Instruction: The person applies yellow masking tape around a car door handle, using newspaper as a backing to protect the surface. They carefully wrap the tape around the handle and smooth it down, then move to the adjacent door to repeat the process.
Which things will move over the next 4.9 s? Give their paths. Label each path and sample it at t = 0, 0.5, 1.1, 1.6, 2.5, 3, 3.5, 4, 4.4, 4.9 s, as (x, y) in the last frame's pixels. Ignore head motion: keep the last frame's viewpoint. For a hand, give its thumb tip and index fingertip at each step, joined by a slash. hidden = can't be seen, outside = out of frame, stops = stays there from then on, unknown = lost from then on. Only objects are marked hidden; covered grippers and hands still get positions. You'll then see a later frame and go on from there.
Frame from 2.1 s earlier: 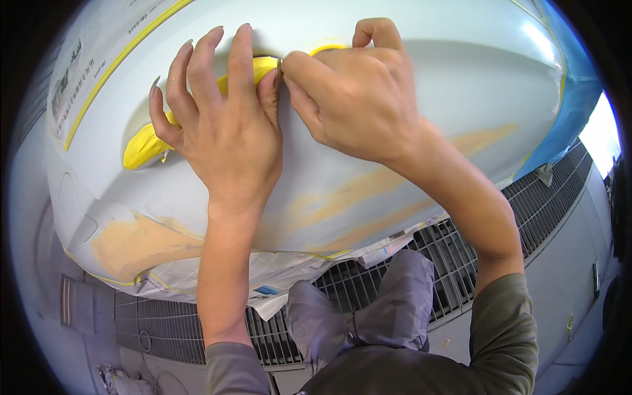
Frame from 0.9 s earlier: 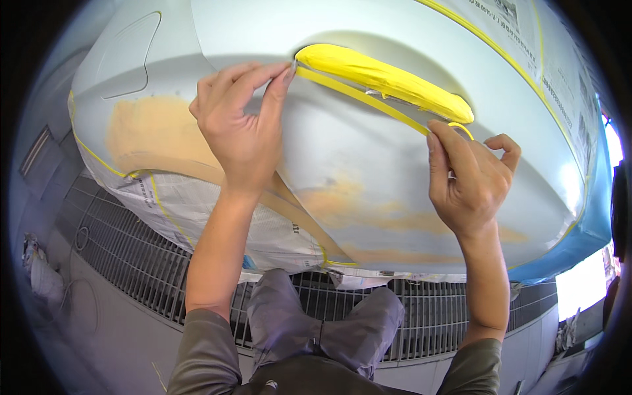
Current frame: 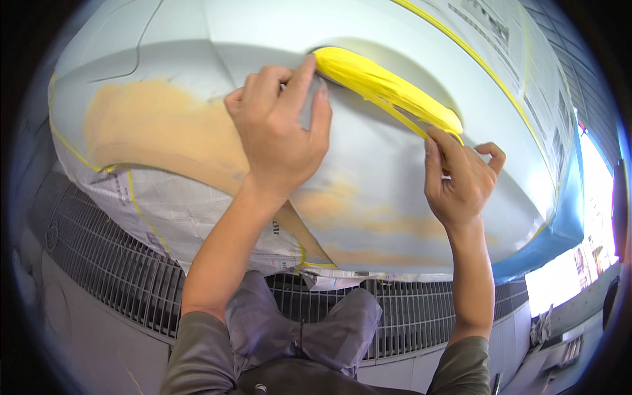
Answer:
yellow masking tape roll: (452, 145) (474, 148) (450, 158) (461, 201) (449, 142) (448, 135) (468, 145) (475, 139) (465, 186) (448, 238)
left hand: (321, 94)/(317, 66) (383, 89)/(391, 51) (438, 118)/(451, 92) (403, 105)/(441, 67) (304, 79)/(299, 71) (337, 86)/(362, 31) (366, 90)/(406, 66) (430, 112)/(471, 99) (436, 119)/(474, 96) (377, 97)/(413, 60)
right hand: (432, 140)/(432, 135) (453, 141)/(456, 148) (451, 139)/(453, 142) (448, 203)/(456, 196) (421, 142)/(429, 137) (430, 133)/(431, 144) (458, 150)/(456, 155) (461, 144)/(456, 153) (528, 177)/(523, 180) (443, 229)/(448, 223)

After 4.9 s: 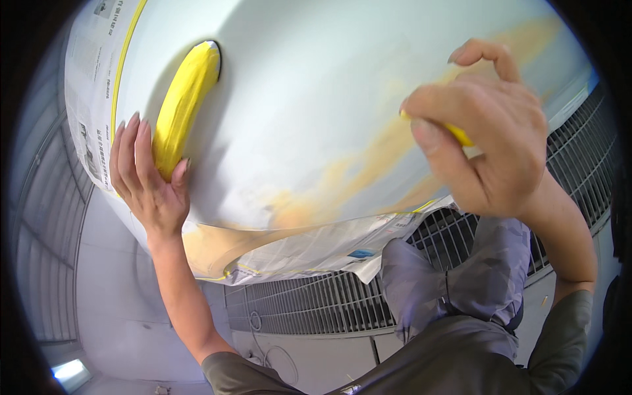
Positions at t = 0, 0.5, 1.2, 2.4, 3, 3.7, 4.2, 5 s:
yellow masking tape roll: (449, 128) (406, 178) (244, 168) hidden (221, 131) (384, 197) (337, 297) (229, 145)
left hand: (190, 153)/(150, 117) (149, 195)/(103, 180) (206, 218)/(197, 220) (182, 174)/(157, 161) (188, 148)/(161, 128) (190, 169)/(130, 150) (223, 250)/(210, 239) (212, 181)/(214, 183)
right hand: (429, 119)/(416, 109) (421, 202)/(384, 187) (258, 197)/(234, 194) (209, 132)/(227, 133) (204, 117)/(228, 120) (376, 213)/(366, 214) (351, 313)/(317, 320) (239, 187)/(207, 225)

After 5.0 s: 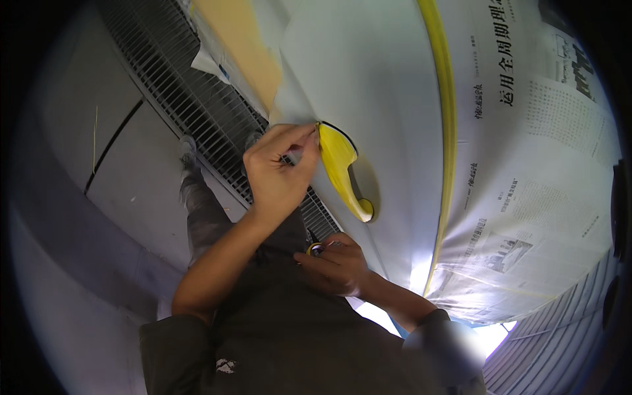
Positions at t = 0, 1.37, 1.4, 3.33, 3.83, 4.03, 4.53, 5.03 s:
yellow masking tape roll: (316, 251) (307, 80) (304, 83) hidden hidden hidden hidden (296, 152)
left hand: (315, 137)/(313, 125) (348, 171)/(346, 164) (353, 175)/(352, 168) unknown
right hand: (306, 264)/(298, 255) (313, 74)/(295, 73) (311, 73)/(294, 73) unknown

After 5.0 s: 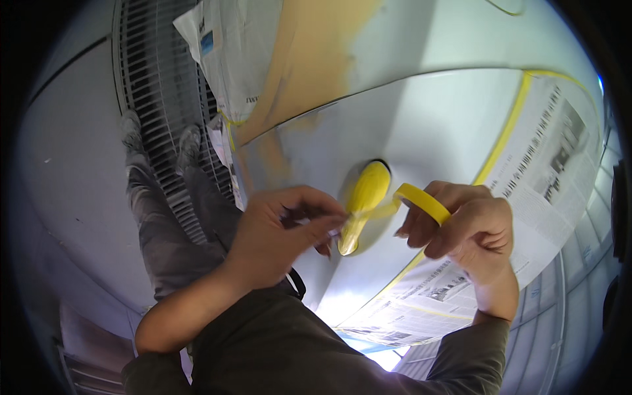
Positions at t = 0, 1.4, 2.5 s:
yellow masking tape roll: (423, 206) (414, 144) (386, 240)
left hand: (337, 216)/(339, 209) (351, 230)/(359, 204) (335, 248)/(357, 209)
right hand: (444, 244)/(426, 246) (416, 142)/(398, 129) (385, 264)/(370, 256)

